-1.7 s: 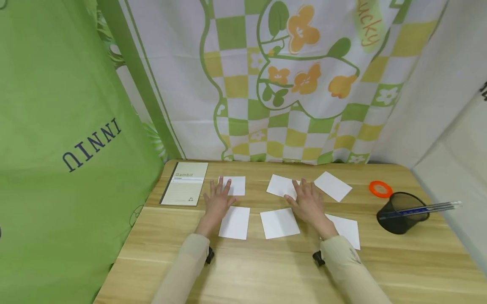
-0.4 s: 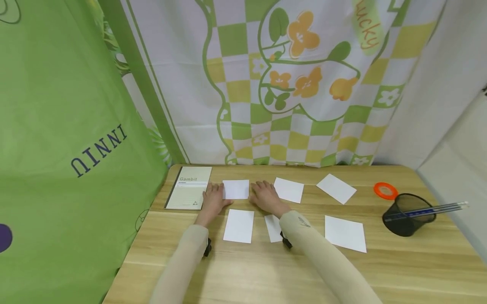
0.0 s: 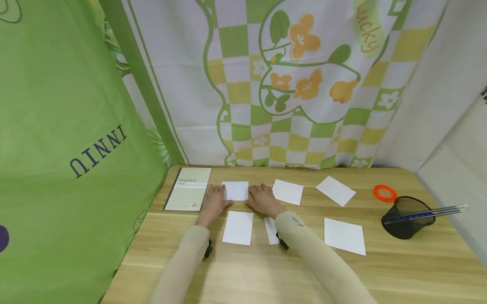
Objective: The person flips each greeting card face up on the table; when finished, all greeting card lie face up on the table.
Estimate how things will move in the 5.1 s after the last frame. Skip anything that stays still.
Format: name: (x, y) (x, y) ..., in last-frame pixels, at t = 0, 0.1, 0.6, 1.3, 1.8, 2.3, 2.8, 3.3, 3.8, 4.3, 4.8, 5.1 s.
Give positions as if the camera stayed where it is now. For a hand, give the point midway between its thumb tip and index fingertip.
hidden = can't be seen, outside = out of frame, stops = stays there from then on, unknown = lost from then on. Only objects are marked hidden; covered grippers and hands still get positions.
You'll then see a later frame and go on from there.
right hand: (251, 193) (249, 194) (249, 194) (249, 193) (253, 189) (255, 190) (255, 191) (256, 190) (257, 190) stops

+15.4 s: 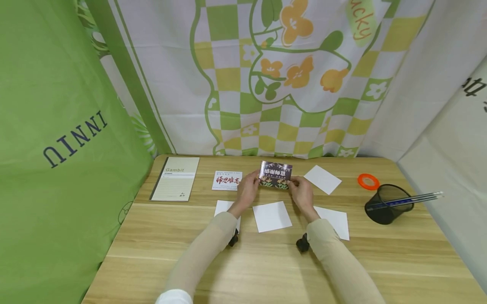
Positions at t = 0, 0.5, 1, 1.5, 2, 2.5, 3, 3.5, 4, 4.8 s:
left hand: (263, 174) (264, 176) (264, 180) (264, 184) (264, 188) (263, 187) (269, 182) (286, 182) (304, 193) (313, 194)
right hand: (291, 180) (292, 179) (292, 182) (291, 184) (290, 184) (290, 184) (306, 176) (329, 171) (331, 176) (326, 181)

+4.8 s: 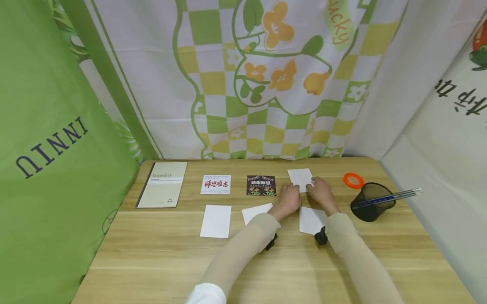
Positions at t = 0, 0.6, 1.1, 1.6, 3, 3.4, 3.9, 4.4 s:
left hand: (300, 195) (292, 182) (291, 185) (296, 178) (292, 175) (292, 177) (290, 177) (294, 181)
right hand: (313, 182) (316, 182) (316, 185) (318, 186) (312, 187) (318, 184) (322, 182) (324, 185)

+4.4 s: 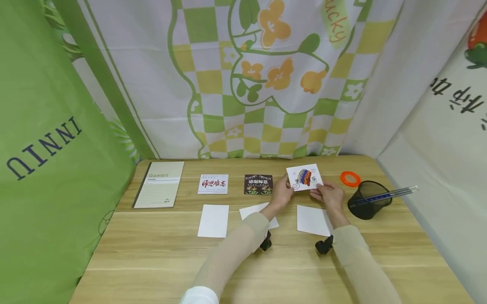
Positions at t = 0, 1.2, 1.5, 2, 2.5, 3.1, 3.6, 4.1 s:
left hand: (292, 180) (294, 190) (294, 186) (300, 204) (304, 221) (306, 221) stops
right hand: (321, 183) (321, 187) (322, 188) (321, 195) (324, 207) (322, 212) (322, 210) (329, 210)

